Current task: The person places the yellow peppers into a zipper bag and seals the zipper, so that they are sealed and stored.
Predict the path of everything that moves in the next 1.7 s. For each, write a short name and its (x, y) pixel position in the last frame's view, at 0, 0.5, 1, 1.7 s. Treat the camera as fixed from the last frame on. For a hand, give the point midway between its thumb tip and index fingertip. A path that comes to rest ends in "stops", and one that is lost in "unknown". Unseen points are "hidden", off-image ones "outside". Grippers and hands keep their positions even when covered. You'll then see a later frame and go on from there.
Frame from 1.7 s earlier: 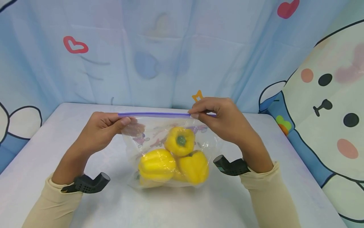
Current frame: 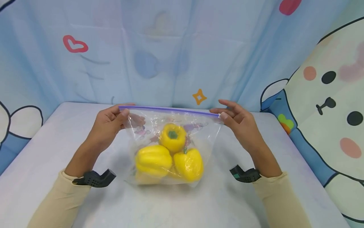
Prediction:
clear zipper bag of yellow peppers: (169, 147) (168, 142) stops
left hand: (146, 111) (151, 112) (153, 121) (159, 122)
right hand: (228, 111) (213, 119) (210, 113) (211, 116)

